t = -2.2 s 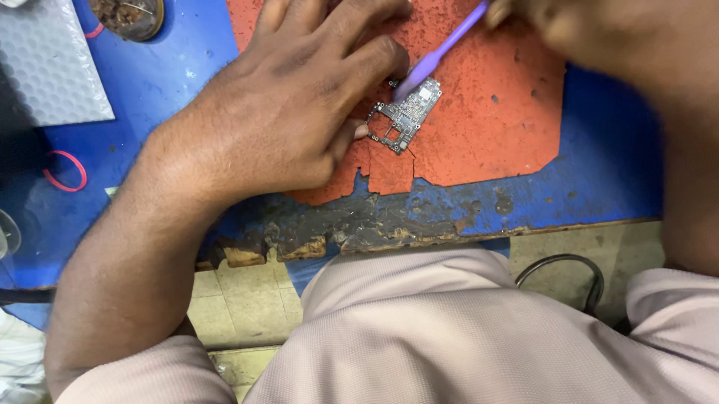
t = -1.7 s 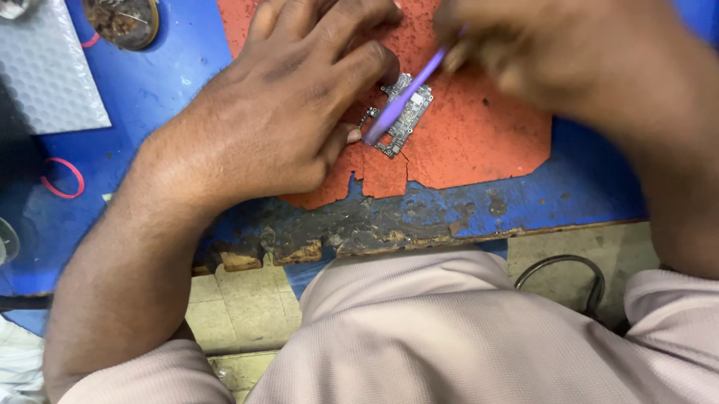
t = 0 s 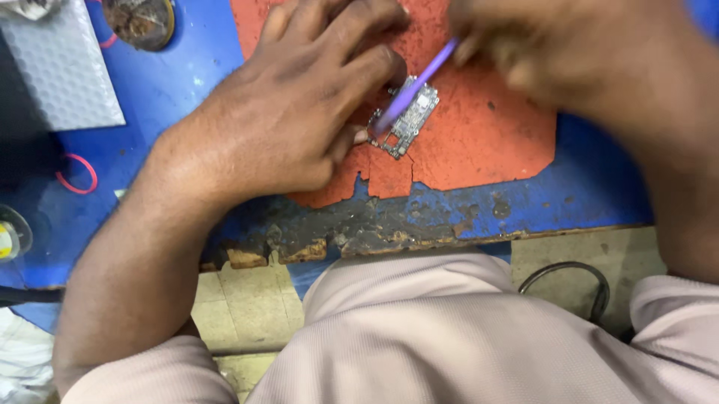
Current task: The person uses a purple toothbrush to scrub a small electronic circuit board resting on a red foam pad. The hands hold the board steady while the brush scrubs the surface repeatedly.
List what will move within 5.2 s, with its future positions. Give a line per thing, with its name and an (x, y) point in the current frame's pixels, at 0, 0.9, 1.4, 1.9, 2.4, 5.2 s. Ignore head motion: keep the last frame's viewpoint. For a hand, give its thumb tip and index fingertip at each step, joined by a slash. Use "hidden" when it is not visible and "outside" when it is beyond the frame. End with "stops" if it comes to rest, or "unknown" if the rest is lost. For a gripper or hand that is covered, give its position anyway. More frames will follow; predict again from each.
purple toothbrush: (424, 79) (460, 55) (433, 109) (470, 63) (421, 107) hidden
right hand: (491, 50)/(462, 45) (510, 49)/(474, 39) (507, 53)/(473, 49) (512, 34)/(478, 36) (512, 67)/(470, 51) unknown

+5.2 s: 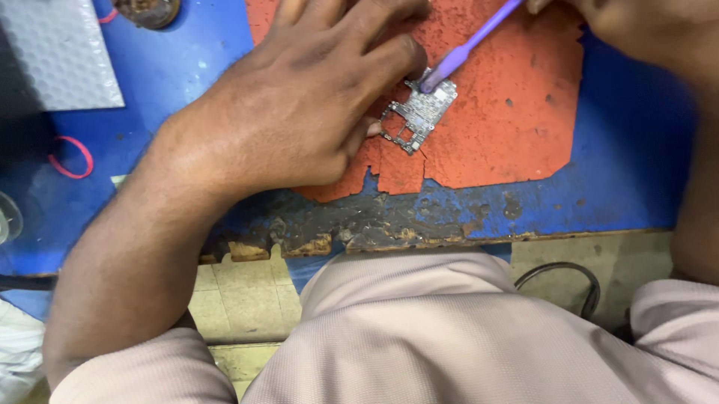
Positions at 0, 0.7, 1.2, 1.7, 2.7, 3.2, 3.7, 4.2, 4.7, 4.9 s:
purple toothbrush: hidden (464, 48) (441, 83) (452, 59) (479, 43) (428, 93) (479, 32) (431, 91) (473, 37) (444, 79)

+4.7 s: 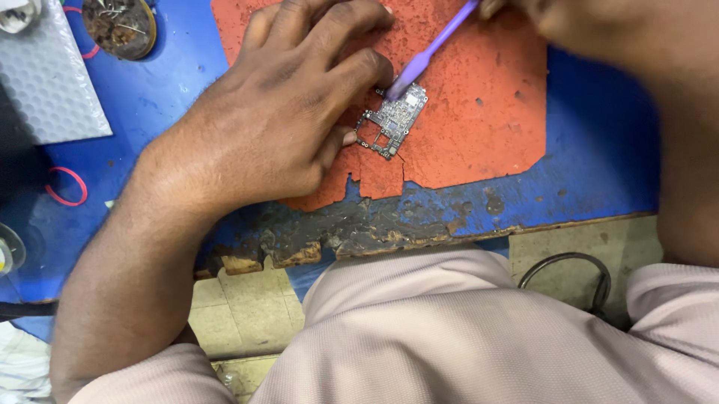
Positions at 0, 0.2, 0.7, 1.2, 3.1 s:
purple toothbrush: (439, 42) (415, 83) (441, 46) (426, 103) (441, 38)
right hand: (483, 24)/(455, 23) (498, 53)/(452, 35) (498, 34)/(467, 31) (501, 45)/(465, 36) (478, 23)/(455, 21)

